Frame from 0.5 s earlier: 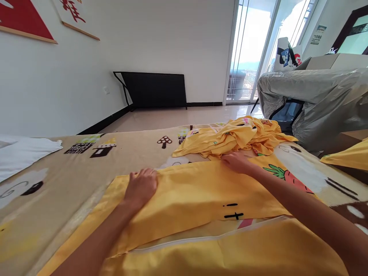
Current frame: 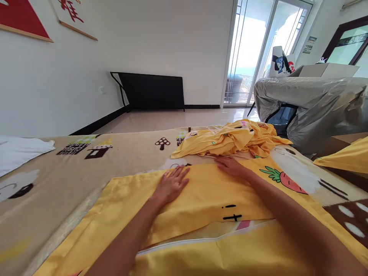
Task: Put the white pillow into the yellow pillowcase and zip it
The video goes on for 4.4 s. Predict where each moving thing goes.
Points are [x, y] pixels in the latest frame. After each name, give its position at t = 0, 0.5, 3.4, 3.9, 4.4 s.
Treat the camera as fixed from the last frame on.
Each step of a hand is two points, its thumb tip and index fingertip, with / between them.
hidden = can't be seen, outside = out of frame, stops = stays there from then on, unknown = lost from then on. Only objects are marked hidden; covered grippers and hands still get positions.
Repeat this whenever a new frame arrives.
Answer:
yellow pillowcase with carrot print: [198, 234] [205, 234] outside stops
left hand: [186, 180]/[187, 170] [135, 185]/[137, 173] unknown
right hand: [220, 166]/[217, 160] [249, 168]/[245, 166] outside outside [339, 265]/[314, 232]

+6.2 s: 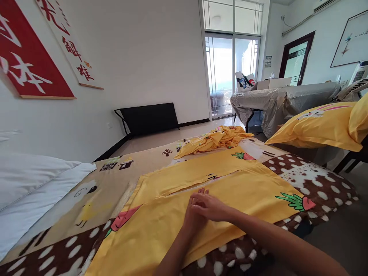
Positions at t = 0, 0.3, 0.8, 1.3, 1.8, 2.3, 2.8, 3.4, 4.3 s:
left hand: [208, 206]/[210, 193] [154, 228]/[155, 214] [149, 242]/[150, 223] [127, 255]/[128, 247] [144, 228]/[145, 212] [191, 175]/[192, 170] [154, 188]/[152, 182] [192, 171]/[189, 166] [160, 177]/[156, 173]
right hand: [193, 209]/[189, 199] [249, 188]/[246, 178] [253, 201]/[248, 188] [272, 197]/[268, 185] [261, 189]/[256, 177] [198, 174]/[194, 171] [234, 162]/[235, 158] [195, 171]/[193, 167] [229, 156]/[230, 152]

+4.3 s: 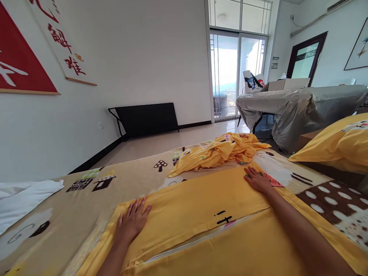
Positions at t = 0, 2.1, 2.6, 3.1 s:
right hand: [245, 176]/[245, 168] [265, 187]/[261, 182] [222, 214]/[217, 207] [201, 236]/[191, 217]

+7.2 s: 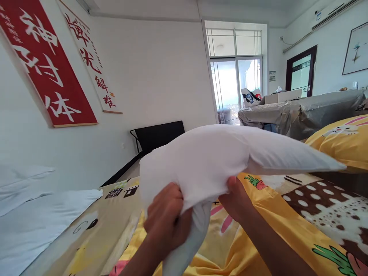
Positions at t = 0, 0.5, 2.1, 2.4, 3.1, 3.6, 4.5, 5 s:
white pillow: [221, 165] [223, 159] [220, 173] [213, 179] [207, 197] [208, 196] [207, 196] [204, 197]
left hand: [188, 197]/[186, 212] [193, 196]/[191, 207] [196, 195]/[198, 198] [185, 198]/[186, 202] [195, 211]/[194, 192] [188, 208]/[191, 193] [179, 196]/[186, 195] [177, 192]/[179, 202]
right hand: [230, 174]/[213, 157] [222, 185]/[223, 178] unknown

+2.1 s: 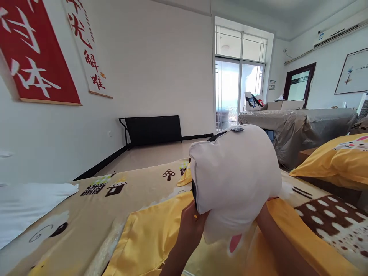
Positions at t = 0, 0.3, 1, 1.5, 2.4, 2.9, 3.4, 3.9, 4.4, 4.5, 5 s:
white pillow: [239, 180] [231, 187] [229, 213] [226, 210] [240, 216] [240, 219] [237, 222] [224, 212] [222, 205] [223, 206] [252, 199]
left hand: [209, 207]/[210, 210] [195, 210]/[196, 215] [208, 229]/[205, 202] [196, 222]/[197, 202] [195, 211]/[203, 209] [192, 205]/[192, 218] [186, 199]/[187, 206] [196, 221]/[181, 181] [187, 216]/[188, 206] [186, 218]/[187, 212] [189, 219]/[196, 204]

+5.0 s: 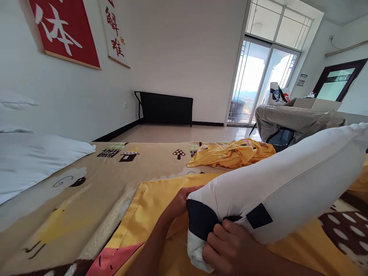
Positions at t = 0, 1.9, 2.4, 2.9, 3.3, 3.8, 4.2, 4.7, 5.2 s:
white pillow: [279, 195] [279, 196] [281, 195] [329, 218] [294, 219] [295, 228] [295, 230] [295, 233] [294, 226]
right hand: [206, 257]/[212, 253] [212, 230]/[221, 239] [248, 233]/[252, 236] [245, 208]/[244, 212] [218, 202]/[213, 204] [220, 199]/[213, 201] [220, 189]/[212, 186] [224, 180]/[227, 181] [227, 189]/[225, 193]

